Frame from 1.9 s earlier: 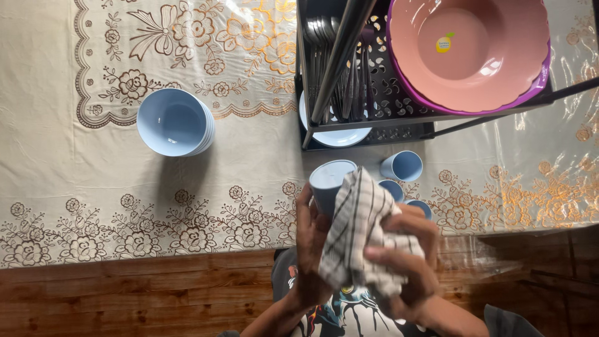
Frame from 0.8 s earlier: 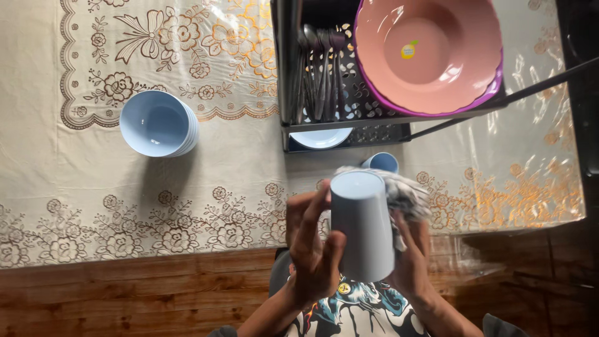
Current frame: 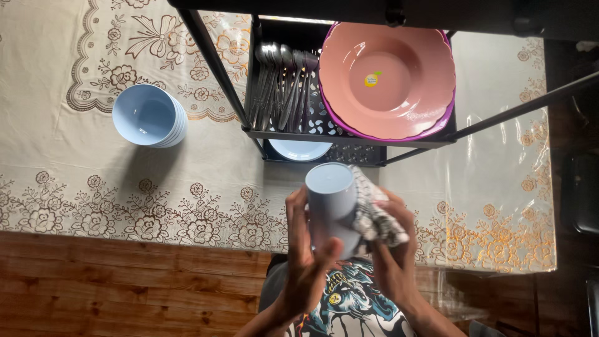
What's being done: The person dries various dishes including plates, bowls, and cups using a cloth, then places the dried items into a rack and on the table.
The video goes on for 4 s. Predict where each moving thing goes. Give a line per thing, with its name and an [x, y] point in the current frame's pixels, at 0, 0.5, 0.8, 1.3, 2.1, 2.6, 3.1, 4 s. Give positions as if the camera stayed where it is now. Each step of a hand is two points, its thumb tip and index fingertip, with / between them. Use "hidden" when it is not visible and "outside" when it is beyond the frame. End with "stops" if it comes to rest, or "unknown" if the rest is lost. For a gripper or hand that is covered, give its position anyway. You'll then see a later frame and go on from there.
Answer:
checkered dish cloth: [376, 213] [383, 204] [380, 207] [392, 198] [398, 209] [381, 213] [361, 213] hidden
light blue plastic cup: [333, 208] [346, 227] [340, 223] [295, 190] [290, 188] stops
light blue plastic cup: [332, 207] [332, 207] [332, 207] [332, 207] [332, 207] [336, 204] [333, 193] [370, 221]
left hand: [329, 242]/[316, 183] [371, 264]/[341, 210] [363, 254]/[329, 181] [307, 202]/[295, 171] [326, 203]/[312, 180] [349, 214]/[333, 194] [334, 204]/[315, 194] [384, 244]/[391, 208]
right hand: [377, 232]/[388, 203] [381, 223]/[388, 194] [379, 224]/[391, 195] [405, 203]/[403, 186] [430, 202]/[404, 194] [382, 213]/[383, 200] [365, 228]/[361, 207] [385, 231]/[379, 215]

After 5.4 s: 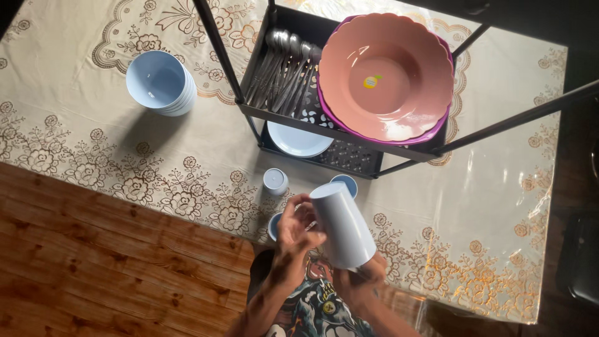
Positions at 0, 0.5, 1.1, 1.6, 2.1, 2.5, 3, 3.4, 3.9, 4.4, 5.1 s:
checkered dish cloth: hidden hidden [290, 237] [292, 200] [319, 215] [378, 227] [401, 235] [367, 226] [309, 202] [273, 196] [248, 183]
light blue plastic cup: [343, 225] [277, 215] [228, 175] [241, 195] [271, 206] [324, 235] [368, 239] [338, 216] [272, 184] [227, 168] [211, 166]
left hand: [327, 239]/[319, 196] [263, 223]/[277, 199] [213, 161]/[241, 148] [223, 158]/[269, 154] [252, 183]/[286, 163] [302, 247]/[326, 194] [381, 269]/[362, 199] [333, 223]/[315, 185] [271, 203]/[265, 170] [245, 196]/[229, 152] [204, 184]/[217, 150]
right hand: [334, 246]/[335, 244] [292, 236]/[292, 230] [289, 257]/[305, 237] [279, 217]/[299, 197] [305, 229]/[324, 211] [349, 248]/[373, 242] [397, 249]/[404, 228] [370, 245]/[378, 227] [311, 222]/[319, 213] [274, 212]/[286, 203] [225, 194]/[266, 181]

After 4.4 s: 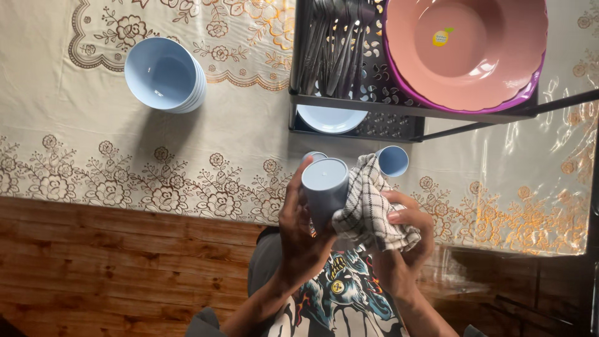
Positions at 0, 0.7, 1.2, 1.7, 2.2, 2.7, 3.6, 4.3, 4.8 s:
checkered dish cloth: [373, 208] [350, 203] [408, 196] [418, 200] [474, 205] [476, 201] [450, 203] [456, 212] [447, 201]
light blue plastic cup: [326, 192] [302, 190] [332, 200] [382, 203] [451, 219] [455, 221] [370, 172] hidden hidden
light blue plastic cup: [391, 161] [391, 161] [391, 161] [391, 161] [391, 161] [391, 161] [391, 161] [391, 161] [377, 162]
left hand: [359, 224]/[315, 167] [309, 220]/[296, 166] [344, 227]/[333, 174] [392, 226]/[391, 182] [462, 241]/[452, 197] [470, 244]/[448, 199] [370, 182]/[367, 154] [390, 166]/[396, 131] [390, 175]/[391, 140]
right hand: [379, 226]/[395, 216] [326, 220]/[372, 198] [407, 215]/[418, 184] [403, 225]/[422, 196] [468, 227]/[480, 198] [471, 225]/[480, 196] [442, 211]/[450, 192] [446, 219]/[454, 202] [438, 207]/[447, 189]

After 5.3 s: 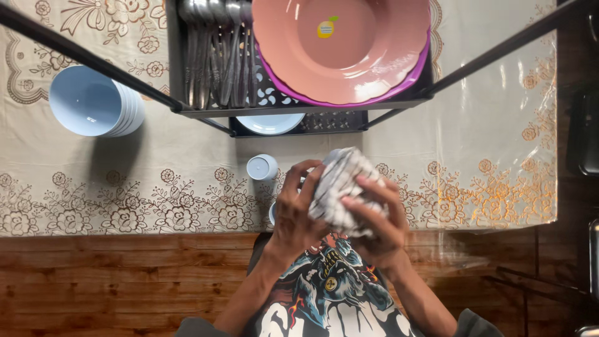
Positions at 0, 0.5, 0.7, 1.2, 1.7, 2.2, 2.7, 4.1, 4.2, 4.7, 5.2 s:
checkered dish cloth: [344, 190] [271, 195] [257, 190] hidden hidden hidden [331, 250] hidden hidden [281, 232] [217, 213]
light blue plastic cup: [293, 171] [243, 191] [242, 196] [243, 210] [250, 204] [261, 214] [283, 208] [285, 207] [269, 212] [241, 210] [221, 210]
left hand: [342, 208]/[323, 164] [281, 196]/[245, 174] [274, 207]/[242, 172] [254, 228]/[249, 195] [253, 199]/[229, 172] [256, 208]/[268, 190] [257, 219]/[268, 183] [273, 226]/[285, 201] [271, 215]/[278, 199] [248, 248]/[223, 182] [210, 218]/[241, 185]
right hand: [340, 217]/[347, 199] [285, 230]/[264, 190] [271, 215]/[253, 184] [254, 235]/[254, 222] [257, 233]/[261, 212] [290, 269]/[281, 254] [327, 244]/[342, 232] [299, 232]/[294, 225] [291, 252]/[284, 239] [280, 261]/[285, 253] [221, 245]/[200, 227]

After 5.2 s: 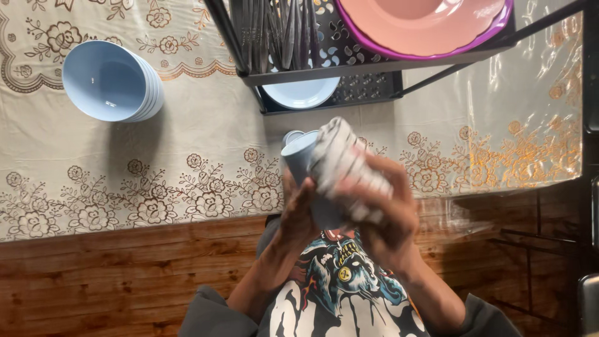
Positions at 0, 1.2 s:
checkered dish cloth: [346, 170] [523, 151]
light blue plastic cup: [311, 176] [502, 163]
left hand: [312, 182]/[322, 150] [538, 181]/[474, 126]
right hand: [342, 206]/[343, 183] [527, 170]/[554, 140]

